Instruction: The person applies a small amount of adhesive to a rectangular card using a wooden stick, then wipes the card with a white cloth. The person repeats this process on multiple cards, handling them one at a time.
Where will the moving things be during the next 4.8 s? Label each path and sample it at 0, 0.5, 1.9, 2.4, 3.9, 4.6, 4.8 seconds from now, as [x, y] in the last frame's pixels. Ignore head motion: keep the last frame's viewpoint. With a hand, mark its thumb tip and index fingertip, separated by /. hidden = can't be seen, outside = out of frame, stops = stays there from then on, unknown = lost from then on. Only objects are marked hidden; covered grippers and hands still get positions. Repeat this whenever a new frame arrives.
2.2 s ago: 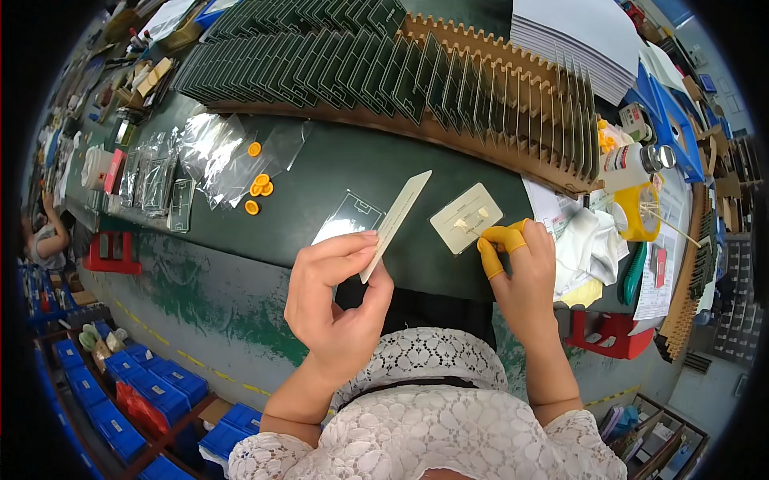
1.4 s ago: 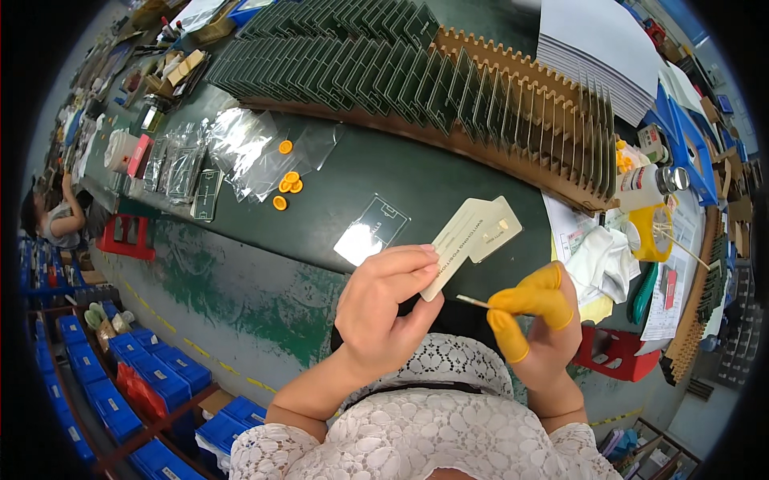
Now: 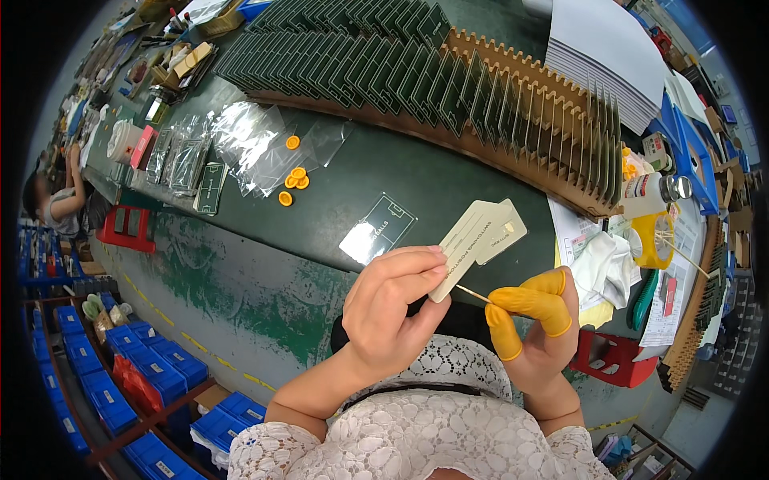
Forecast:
cream and green rectangular card: [464, 247] [463, 248] hidden hidden [424, 223] [461, 249] [464, 250]
thin wooden stick: [473, 294] [472, 293] [476, 294] [474, 292] [498, 245] [497, 286] [482, 290]
right hand: [482, 312]/[500, 292] [480, 313]/[496, 294] [485, 308]/[502, 290] [484, 307]/[501, 289] [507, 259]/[517, 249] [508, 301]/[521, 286] [490, 309]/[509, 290]

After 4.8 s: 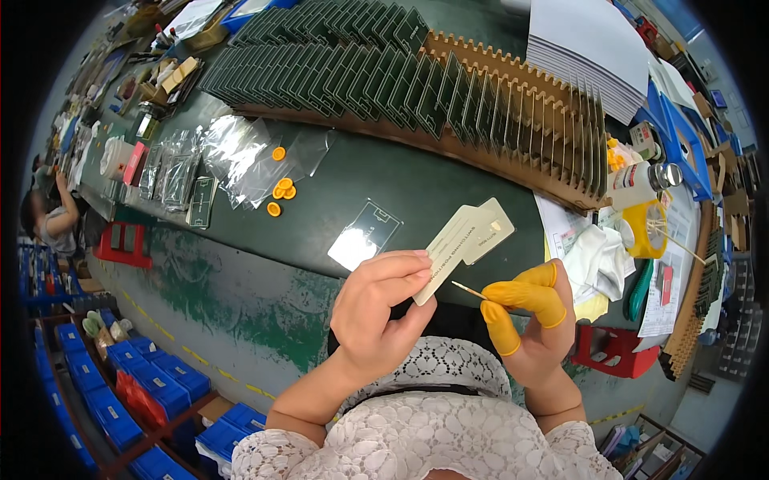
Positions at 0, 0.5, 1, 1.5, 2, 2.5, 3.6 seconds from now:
cream and green rectangular card: [448, 251] [450, 252] [451, 252] [450, 252] [450, 252] [449, 252] [425, 236]
thin wooden stick: [469, 290] [465, 287] [461, 292] [468, 286] [466, 287] [471, 280] [486, 247]
left hand: [420, 279]/[422, 278] [421, 279]/[422, 276] [421, 279]/[424, 278] [421, 279]/[424, 278] [421, 279]/[424, 278] [419, 280]/[421, 279] [403, 268]/[395, 261]
right hand: [478, 309]/[494, 289] [475, 306]/[490, 286] [473, 309]/[487, 290] [477, 308]/[492, 286] [476, 307]/[492, 287] [478, 302]/[495, 282] [499, 262]/[506, 251]

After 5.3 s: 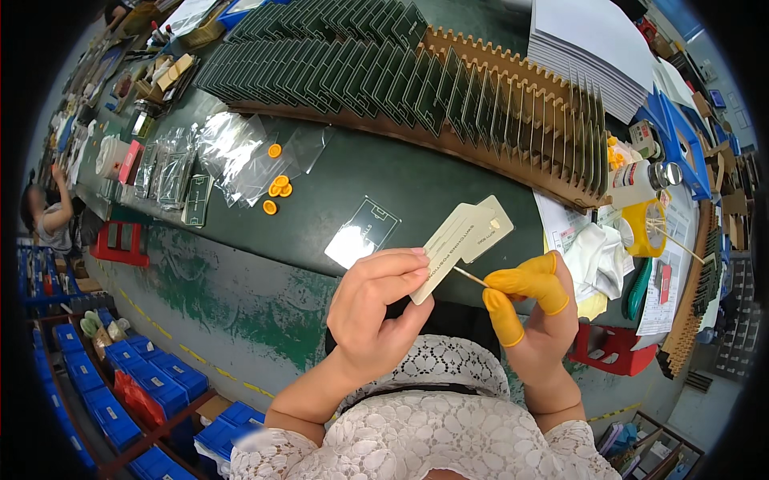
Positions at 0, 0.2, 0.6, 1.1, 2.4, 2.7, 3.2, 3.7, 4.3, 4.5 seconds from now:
cream and green rectangular card: hidden [446, 251] [446, 251] [446, 252] [415, 234] [418, 233] [431, 240] [445, 254] stops
thin wooden stick: [470, 276] [469, 276] [466, 280] [469, 278] [487, 247] [484, 243] [491, 242] [483, 269] [483, 269] [476, 274]
right hand: [481, 295]/[496, 276] [480, 295]/[494, 276] [478, 298]/[492, 279] [482, 294]/[494, 276] [500, 267]/[510, 255] [496, 260]/[504, 249] [504, 265]/[512, 253] [490, 286]/[506, 269] stops

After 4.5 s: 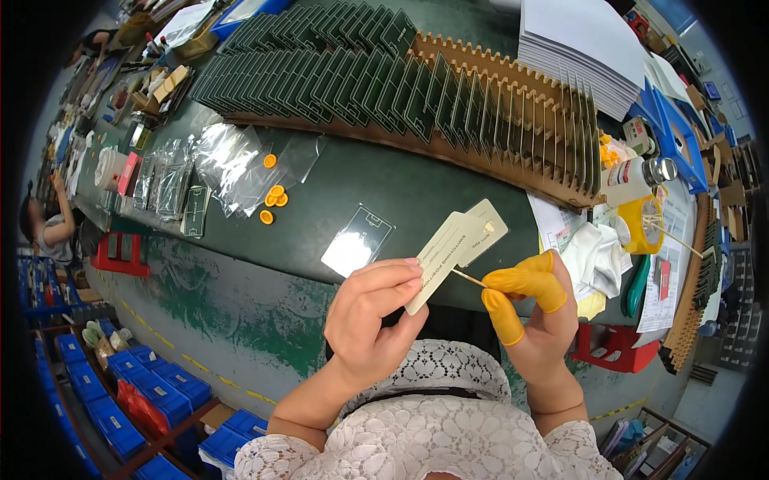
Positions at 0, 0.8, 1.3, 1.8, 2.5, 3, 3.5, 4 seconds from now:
thin wooden stick: [470, 278] [466, 281] [465, 281] [481, 267] [480, 267] [473, 272] [483, 264] [481, 265]
right hand: [482, 293]/[495, 276] [479, 296]/[493, 280] [480, 296]/[494, 280] [490, 285]/[505, 267] stops

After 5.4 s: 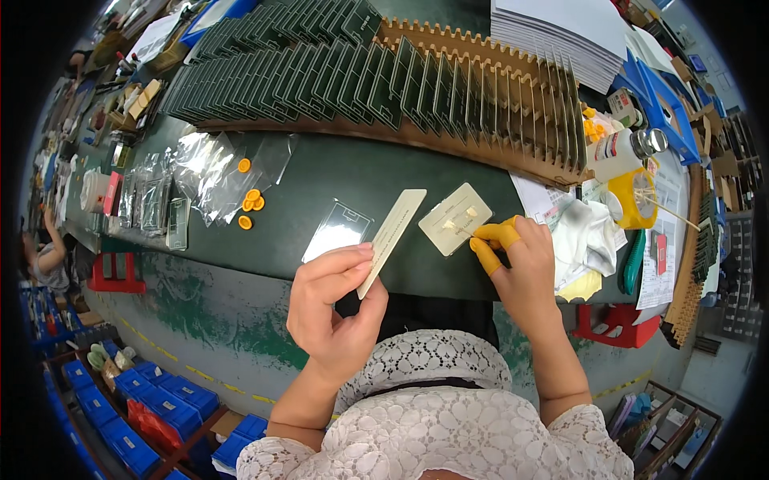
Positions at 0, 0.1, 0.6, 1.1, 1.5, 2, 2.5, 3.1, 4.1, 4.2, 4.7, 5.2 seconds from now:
cream and green rectangular card: [390, 240] [397, 242] [415, 258] hidden hidden hidden [418, 260] [417, 261] [381, 239] [380, 239] [393, 245] [415, 257]
thin wooden stick: [464, 232] [468, 233] [463, 257] [464, 257] [463, 260] [462, 264] [465, 259] [471, 253] [467, 232] [464, 232] [466, 232] [473, 250]
left hand: [374, 271]/[364, 266] [380, 272]/[369, 269] [387, 287]/[388, 287] unknown
right hand: [480, 248]/[490, 237] [484, 253]/[494, 240] [474, 280]/[493, 259] [475, 279]/[491, 259] unknown

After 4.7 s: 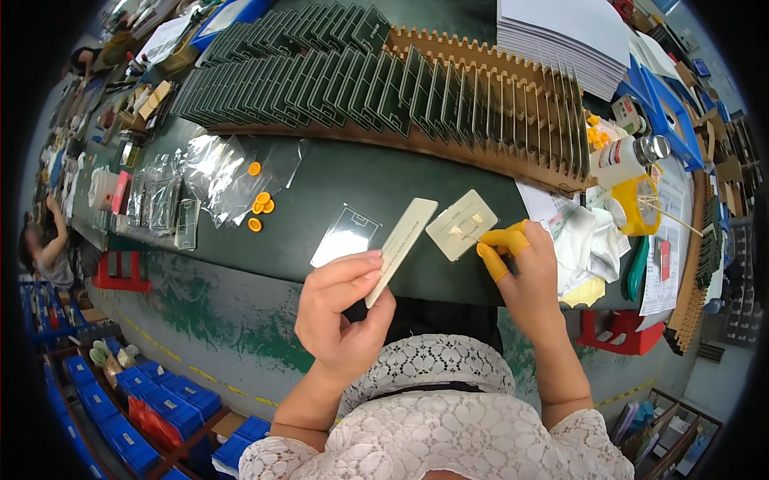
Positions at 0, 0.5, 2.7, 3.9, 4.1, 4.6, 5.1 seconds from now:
cream and green rectangular card: [400, 248] [421, 260] hidden hidden [423, 261] hidden hidden
thin wooden stick: [471, 238] [478, 254] [480, 246] [487, 239] stops
left hand: [381, 279]/[371, 274] [392, 289]/[390, 289] unknown
right hand: [485, 254]/[495, 242] [487, 273]/[503, 254] [488, 268]/[506, 250] [496, 259]/[511, 242] stops

